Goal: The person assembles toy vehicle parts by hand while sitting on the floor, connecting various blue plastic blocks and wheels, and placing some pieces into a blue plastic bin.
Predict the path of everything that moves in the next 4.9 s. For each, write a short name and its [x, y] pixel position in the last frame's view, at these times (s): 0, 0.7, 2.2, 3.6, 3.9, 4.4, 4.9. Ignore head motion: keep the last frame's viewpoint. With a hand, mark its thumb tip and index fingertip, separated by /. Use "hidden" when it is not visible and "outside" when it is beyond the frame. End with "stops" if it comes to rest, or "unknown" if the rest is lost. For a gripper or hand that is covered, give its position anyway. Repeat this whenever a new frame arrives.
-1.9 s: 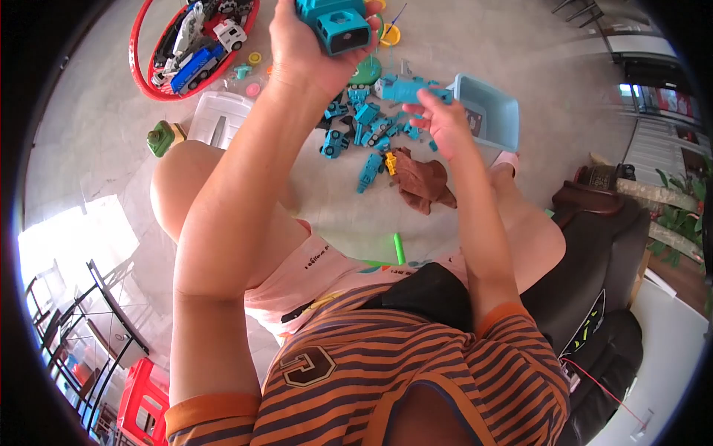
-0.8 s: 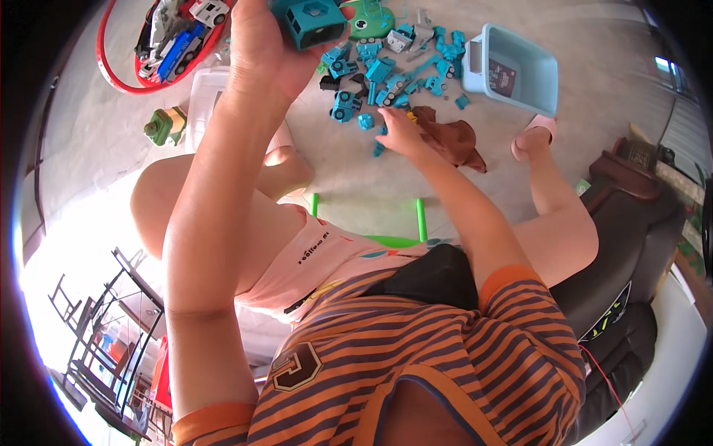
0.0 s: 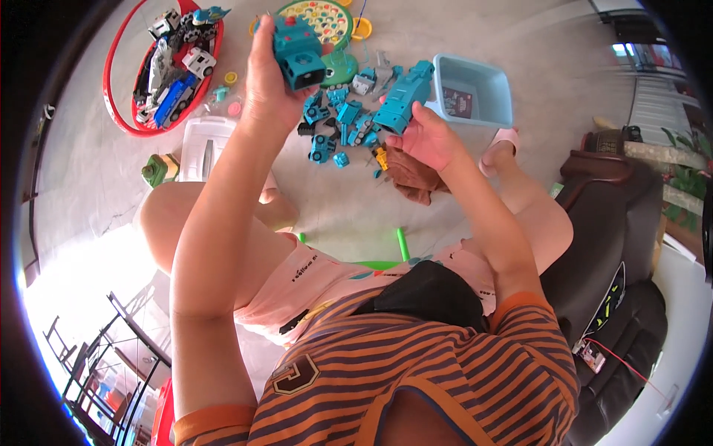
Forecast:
blue toy boat: [292, 36] [321, 49] [351, 59] [355, 54] [363, 58] [367, 61] [370, 60]
blue toy robot arm with fist: [404, 97] [435, 90] [474, 80] [456, 66] [438, 63] [420, 63] [422, 65]
blue toy vehicle cab block: [303, 69] [369, 67] [395, 101] [374, 113] [376, 119] [379, 122] [383, 120]
left hand: [267, 20]/[304, 26] [320, 30]/[335, 37] [366, 94]/[384, 61] [355, 84]/[370, 59] [363, 96]/[378, 61] [369, 95]/[378, 65] [374, 93]/[381, 65]
right hand: [415, 104]/[390, 96] [407, 92]/[421, 67] [426, 89]/[438, 64] [413, 95]/[445, 75] [408, 95]/[430, 69] [404, 96]/[424, 77] [414, 88]/[422, 75]

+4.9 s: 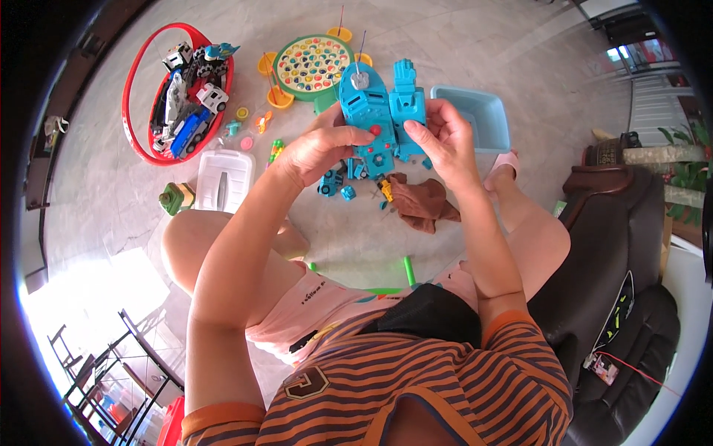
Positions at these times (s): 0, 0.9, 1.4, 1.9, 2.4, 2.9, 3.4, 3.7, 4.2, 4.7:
blue toy boat: [364, 103] [311, 79] [314, 83] [314, 100] [346, 107] [274, 75] [297, 184] [299, 181] [305, 176] [305, 176]
blue toy robot arm with fist: [407, 106] [425, 213] [429, 176] [412, 145] [392, 140] [370, 148] [413, 148] [409, 159] [380, 178] [390, 197]
blue toy vehicle cab block: [379, 156] [340, 106] [342, 111] [337, 138] [365, 153] [337, 170] [390, 150] [387, 164] [364, 199] [372, 241]
brown cloth: [421, 202] [420, 203] [459, 201] [466, 191] stops
left hand: [368, 133]/[375, 105] [313, 64]/[327, 63] [319, 72]/[330, 70] [320, 97]/[324, 97] [343, 113]/[350, 107] [275, 50]/[280, 49] [303, 191]/[298, 192] [302, 190]/[295, 190] [365, 181]/[371, 188] [395, 220]/[389, 230]
right hand: [405, 125]/[412, 112] [427, 216]/[430, 211] [429, 180]/[433, 176] [420, 153]/[407, 150] [372, 145]/[372, 137] [346, 166]/[351, 149] [396, 148]/[397, 146] [392, 161]/[395, 159] [371, 195]/[371, 177] [394, 191]/[385, 202]

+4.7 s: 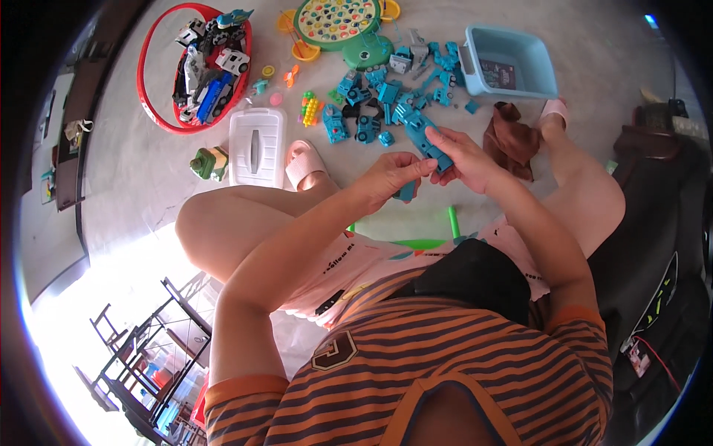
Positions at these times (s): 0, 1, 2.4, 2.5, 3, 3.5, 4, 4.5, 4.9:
blue toy boat: [334, 124] [334, 124] [327, 76] [333, 70] [388, 77] [375, 76] [390, 72] [417, 71] [417, 69]
blue toy robot arm with fist: [424, 138] [417, 136] [449, 104] [447, 102] [453, 96] [447, 105] [456, 90] stops
blue toy vehicle cab block: [407, 187] [405, 167] [416, 115] [412, 114] [415, 107] [411, 98] [415, 86] [427, 82] [429, 82]
left hand: [431, 163]/[426, 175] [395, 124]/[405, 144] [318, 90]/[324, 65] [316, 97]/[334, 59] [328, 83]/[363, 62] [322, 63]/[348, 68] [342, 64]/[353, 64] [354, 71]/[356, 67] [354, 76]/[352, 64]
right hand: [428, 131]/[421, 144] [408, 163]/[415, 147] [431, 110]/[424, 99] [429, 113]/[419, 99] [437, 109]/[421, 92] [427, 98]/[421, 90] [429, 89]/[429, 84] [440, 80]/[436, 77] [441, 81]/[439, 78]

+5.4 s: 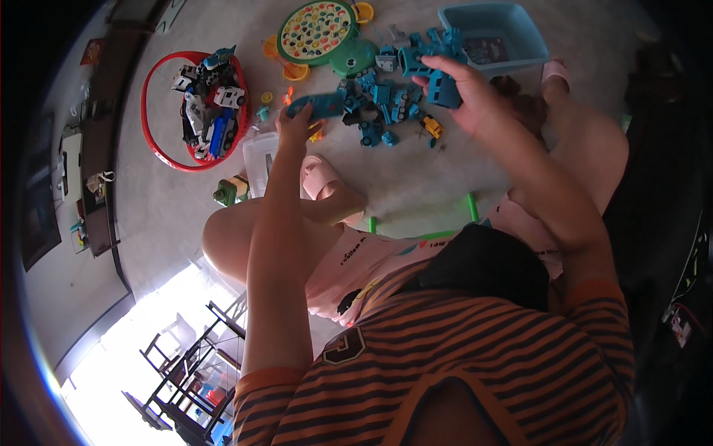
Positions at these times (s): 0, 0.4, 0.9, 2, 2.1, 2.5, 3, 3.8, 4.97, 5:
blue toy boat: [317, 107] [341, 150] [348, 139] stops
blue toy robot arm with fist: [444, 76] [458, 83] [447, 82] [428, 79] [422, 81] [422, 72] [424, 63] [412, 91] [430, 101] [430, 98]
blue toy robot arm with fist: hidden hidden hidden [360, 83] [352, 79] [358, 77] [365, 87] [373, 106] [388, 95] [388, 93]
blue toy vehicle cab block: [414, 61] [428, 71] [419, 77] [395, 97] [391, 100] [387, 101] [387, 101] [387, 107] [391, 144] [394, 142]
left hand: [310, 105]/[301, 105] [339, 150]/[326, 150] [331, 140]/[320, 132] [344, 87]/[341, 60] [338, 85]/[336, 58] [355, 74]/[352, 60] [381, 95]/[378, 70] [388, 121]/[382, 85] [401, 117]/[414, 135] [404, 116]/[415, 134]
right hand: [425, 62]/[423, 62] [441, 70]/[439, 70] [433, 73]/[430, 74] [414, 83]/[408, 77] [411, 86]/[402, 79] [405, 89]/[403, 72] [399, 86]/[411, 67] [386, 116]/[391, 97] [404, 106]/[400, 88] [406, 99]/[402, 85]

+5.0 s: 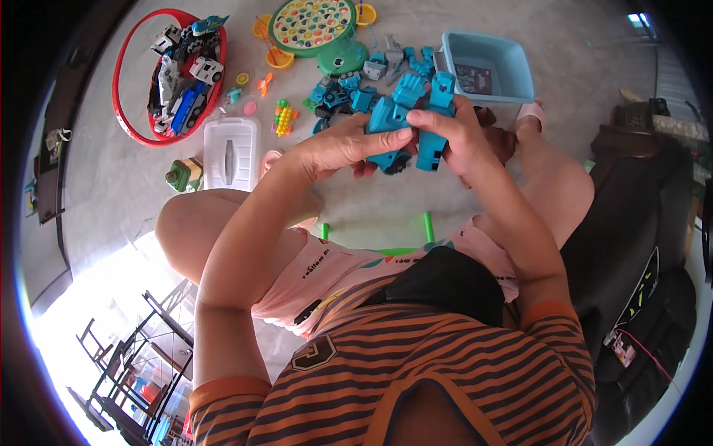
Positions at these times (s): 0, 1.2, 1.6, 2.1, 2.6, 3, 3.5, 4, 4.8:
blue toy robot arm with fist: [436, 123] [449, 117] [440, 115] [457, 108] [457, 119] [459, 119] [425, 132] [404, 92] [482, 65]
blue toy robot arm with fist: [396, 107] [423, 83] [409, 90] [412, 105] [414, 112] [413, 108] [395, 137] [396, 115] [396, 84]
blue toy vehicle cab block: [389, 157] [370, 114] [363, 124] [363, 121] [364, 124] [361, 122] [329, 95] [324, 104] [406, 144]
left hand: [412, 135]/[407, 153] [378, 120]/[392, 95] [380, 101]/[384, 101] [395, 133]/[388, 112] [395, 137]/[390, 116] [392, 118]/[389, 114] [326, 61]/[333, 72] [323, 71]/[334, 78] [408, 149]/[413, 145]
right hand: [414, 118]/[408, 102] [444, 76]/[429, 78] [419, 102]/[419, 89] [428, 100]/[429, 83] [436, 95]/[436, 90] [434, 99]/[438, 94] [403, 125]/[414, 126] [392, 62]/[392, 71] [491, 46]/[470, 53]

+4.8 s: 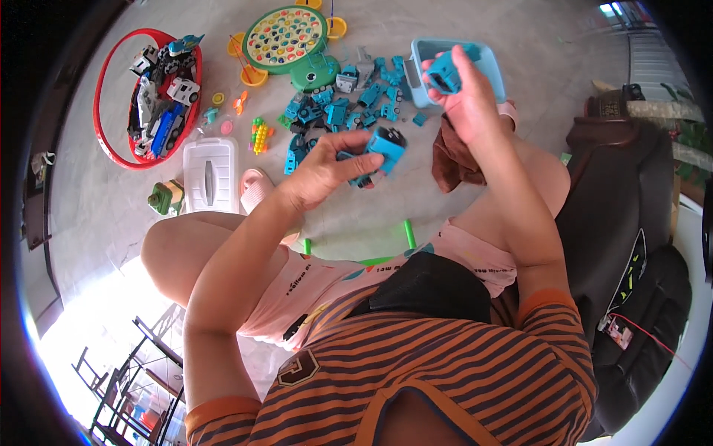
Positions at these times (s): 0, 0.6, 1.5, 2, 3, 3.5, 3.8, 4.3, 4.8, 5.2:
blue toy robot arm with fist: [450, 69] [408, 96] [418, 107] [418, 151] [401, 196] [384, 177] [355, 150] [344, 152] stops
blue toy vehicle cab block: [379, 153] [357, 126] [361, 132] [365, 146] [364, 213] [371, 240] [372, 223] [366, 219] [320, 155] [311, 158]
left hand: [381, 158]/[387, 153] [364, 141]/[369, 123] [369, 141]/[371, 126] [376, 166]/[376, 152] [389, 212]/[391, 205] [399, 232]/[392, 239] [393, 209]/[389, 219] [381, 211]/[376, 217] [312, 131]/[318, 137] [300, 138]/[308, 140]
right hand: [458, 50]/[438, 58] [416, 82]/[392, 70] [426, 76]/[403, 82] [377, 157]/[381, 138] [377, 230]/[383, 198] [371, 176]/[373, 174] [355, 156]/[367, 144] [378, 124]/[378, 114] [327, 135]/[317, 136] [308, 134]/[304, 135]

